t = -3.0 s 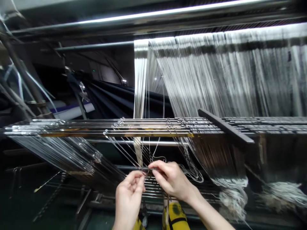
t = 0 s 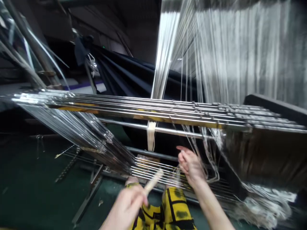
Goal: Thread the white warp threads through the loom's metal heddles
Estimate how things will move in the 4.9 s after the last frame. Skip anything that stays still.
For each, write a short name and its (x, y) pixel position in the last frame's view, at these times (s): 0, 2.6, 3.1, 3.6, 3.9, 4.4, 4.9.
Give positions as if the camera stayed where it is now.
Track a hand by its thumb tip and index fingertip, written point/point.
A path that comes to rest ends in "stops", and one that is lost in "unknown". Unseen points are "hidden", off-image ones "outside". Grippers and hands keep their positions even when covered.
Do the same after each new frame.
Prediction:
flat wooden stick: (152, 183) (188, 192) stops
small bunch of metal heddles: (197, 146) (144, 142) (141, 140) stops
loose white warp threads: (204, 157) (172, 115) (167, 122) (166, 122) (169, 121) (168, 122) (168, 124)
left hand: (148, 193)/(148, 202) (169, 140)/(168, 136) (162, 150)/(158, 149) unknown
right hand: (175, 147)/(172, 146) (178, 128)/(174, 128) (171, 144)/(166, 144) (169, 144)/(165, 144) (171, 146)/(165, 147) (170, 150)/(166, 151) (168, 150)/(165, 150)

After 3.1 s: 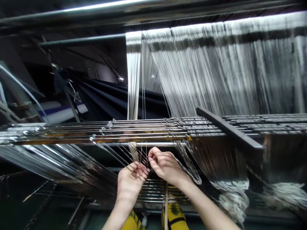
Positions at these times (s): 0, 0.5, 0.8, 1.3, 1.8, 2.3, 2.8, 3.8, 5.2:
loose white warp threads: (146, 137) (145, 137) (147, 136) (147, 137) (148, 139) (147, 138) (146, 135) (144, 153) (147, 135)
right hand: (151, 158)/(147, 159) (150, 159)/(147, 160) (151, 160)/(147, 162) (150, 165)/(147, 166) (149, 165)/(147, 166) (150, 165)/(145, 164) (151, 165)/(147, 166) (151, 161)/(145, 160) unknown

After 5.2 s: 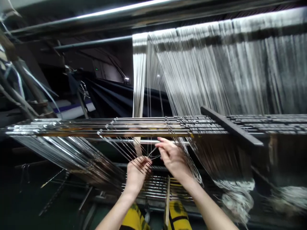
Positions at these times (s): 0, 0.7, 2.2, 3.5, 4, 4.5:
flat wooden stick: (167, 201) (167, 201) (167, 201) (177, 199) outside outside
small bunch of metal heddles: (129, 155) (127, 157) (134, 156) hidden (177, 157) (177, 157)
loose white warp threads: (151, 134) (148, 145) (151, 145) hidden hidden (181, 179)
left hand: (151, 163)/(149, 165) (143, 177)/(143, 176) (147, 187)/(149, 188) (183, 205)/(183, 220) outside outside

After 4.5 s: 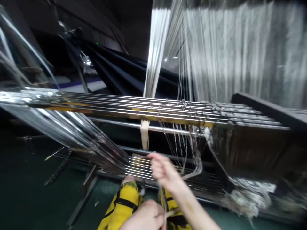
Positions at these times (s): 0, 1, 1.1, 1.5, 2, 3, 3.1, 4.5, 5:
flat wooden stick: (170, 213) (137, 173) (138, 171) (158, 178) (181, 196) stops
small bunch of metal heddles: (175, 141) (175, 141) (175, 141) (175, 141) (124, 143) (134, 139) stops
loose white warp threads: (189, 169) hidden hidden hidden hidden hidden hidden (162, 117) (162, 122)
left hand: (164, 211)/outside (132, 178)/(134, 190) (131, 180)/(132, 190) (146, 183)/(148, 200) (147, 166)/(154, 160) (144, 125)/(146, 130) (144, 124)/(146, 131) (160, 145)/(159, 145) (158, 154)/(153, 149)
right hand: (163, 154)/(161, 156) (184, 154)/(182, 157) (183, 154)/(181, 157) (178, 155)/(174, 157) (164, 138)/(158, 137) (157, 125)/(154, 135) unknown

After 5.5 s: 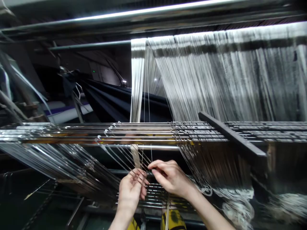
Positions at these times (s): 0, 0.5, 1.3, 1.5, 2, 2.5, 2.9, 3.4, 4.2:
loose white warp threads: (151, 141) (150, 142) (149, 152) (153, 120) (150, 128) (151, 140) (147, 147) (148, 148) (148, 151)
left hand: (146, 172)/(147, 175) (147, 176)/(149, 177) (138, 150)/(140, 143) (134, 152)/(139, 146) (139, 150)/(140, 142) (151, 165)/(150, 166) (146, 186)/(143, 190) (146, 184)/(147, 182) (142, 188)/(145, 186)
right hand: (153, 169)/(148, 170) (152, 172)/(148, 173) (155, 162)/(148, 162) (142, 143)/(139, 144) (153, 146)/(148, 144) (161, 153)/(154, 150) (149, 174)/(147, 175) (150, 178)/(148, 179) (154, 188)/(146, 186)

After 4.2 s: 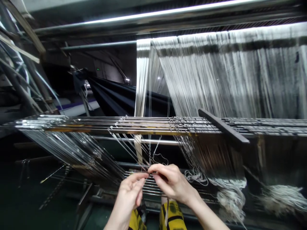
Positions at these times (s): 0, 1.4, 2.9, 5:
flat wooden stick: (167, 211) outside (160, 184) (160, 184)
small bunch of metal heddles: (133, 155) (176, 154) (130, 152) (129, 153)
loose white warp threads: (150, 144) (185, 172) (147, 123) (152, 134)
left hand: (145, 177)/(147, 176) (145, 212)/outside (138, 143)/(140, 141) (148, 162)/(146, 159)
right hand: (155, 176)/(148, 174) (159, 162)/(160, 159) (147, 139)/(150, 153) (155, 156)/(149, 156)

